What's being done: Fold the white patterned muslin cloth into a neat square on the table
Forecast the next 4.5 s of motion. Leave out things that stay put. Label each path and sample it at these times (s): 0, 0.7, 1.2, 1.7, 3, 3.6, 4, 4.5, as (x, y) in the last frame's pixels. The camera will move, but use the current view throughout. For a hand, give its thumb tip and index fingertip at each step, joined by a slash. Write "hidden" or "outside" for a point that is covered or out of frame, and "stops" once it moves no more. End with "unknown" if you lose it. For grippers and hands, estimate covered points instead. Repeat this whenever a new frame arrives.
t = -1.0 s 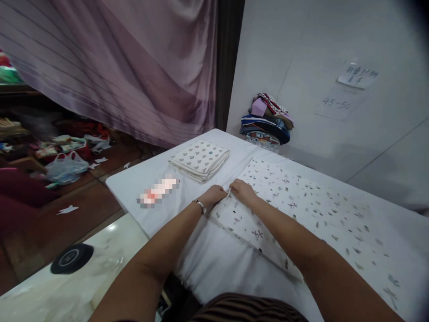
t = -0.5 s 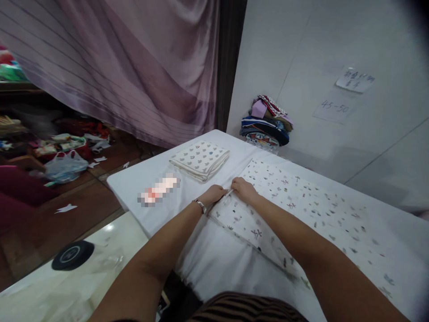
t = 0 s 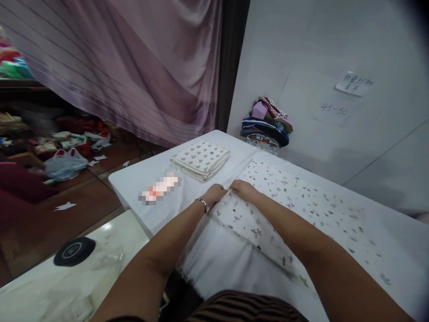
left hand: (226, 191)/(224, 196) (229, 190)/(227, 193) (231, 190)/(225, 199) (230, 191)/(226, 199) (230, 188)/(227, 197) (226, 195)/(224, 201) (225, 199)/(221, 203) (222, 202)/(219, 203)

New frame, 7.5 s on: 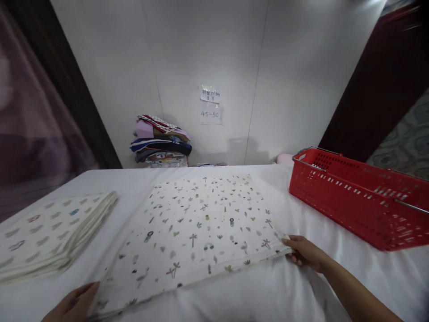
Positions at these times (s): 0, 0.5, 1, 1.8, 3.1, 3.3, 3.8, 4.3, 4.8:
white patterned muslin cloth: (203, 219) (211, 223) (211, 226) stops

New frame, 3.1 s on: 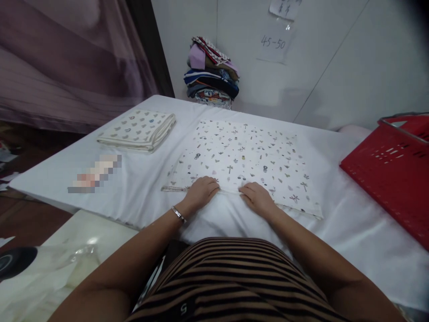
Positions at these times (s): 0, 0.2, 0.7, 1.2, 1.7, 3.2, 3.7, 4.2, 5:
left hand: (219, 189)/(219, 190) (219, 191)/(220, 190) (219, 190)/(224, 188) (214, 190)/(222, 189) (214, 194)/(221, 192) (202, 188)/(212, 189) (197, 190)/(209, 188) (190, 190)/(200, 188) (161, 187)/(168, 183)
right hand: (242, 195)/(238, 192) (241, 196)/(239, 192) (243, 198)/(236, 190) (245, 199)/(236, 192) (247, 200)/(237, 194) (299, 207)/(287, 200) (308, 216)/(298, 207) (264, 215)/(255, 198) (209, 196)/(205, 193)

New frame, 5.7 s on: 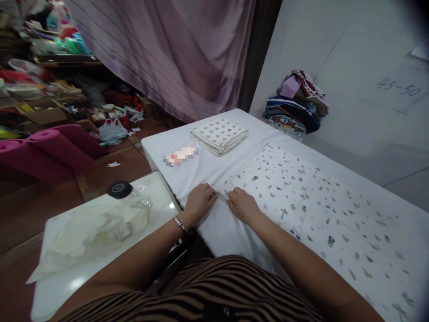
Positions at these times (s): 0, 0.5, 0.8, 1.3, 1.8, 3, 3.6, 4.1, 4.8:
right hand: (229, 201)/(229, 200) (226, 190)/(225, 194) (221, 195)/(223, 195) (226, 190)/(225, 194) (222, 193)/(224, 195) (222, 194)/(222, 195) (222, 195)/(223, 196) (220, 196)/(221, 197) (217, 199)/(220, 196)

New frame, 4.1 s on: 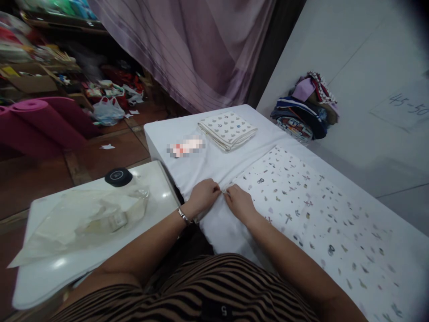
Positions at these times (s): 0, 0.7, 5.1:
white patterned muslin cloth: (310, 216) (310, 216) (297, 202)
right hand: (226, 194)/(227, 195) (223, 198)/(226, 194) outside

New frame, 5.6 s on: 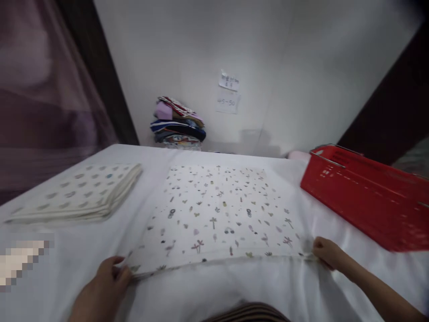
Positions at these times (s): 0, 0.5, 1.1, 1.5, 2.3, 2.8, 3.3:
white patterned muslin cloth: (220, 206) (220, 206) (218, 205) (215, 204) (211, 202) (210, 203) (208, 205)
left hand: (124, 264)/(120, 263) (120, 274)/(120, 267) (118, 277)/(121, 274) (119, 276)/(122, 272) (122, 282)/(126, 275) (123, 283)/(133, 266) (132, 282)/(143, 265)
right hand: (312, 253)/(318, 252) (271, 233)/(265, 226) (238, 236)/(230, 219) (223, 225)/(216, 211) (164, 199)/(168, 190) stops

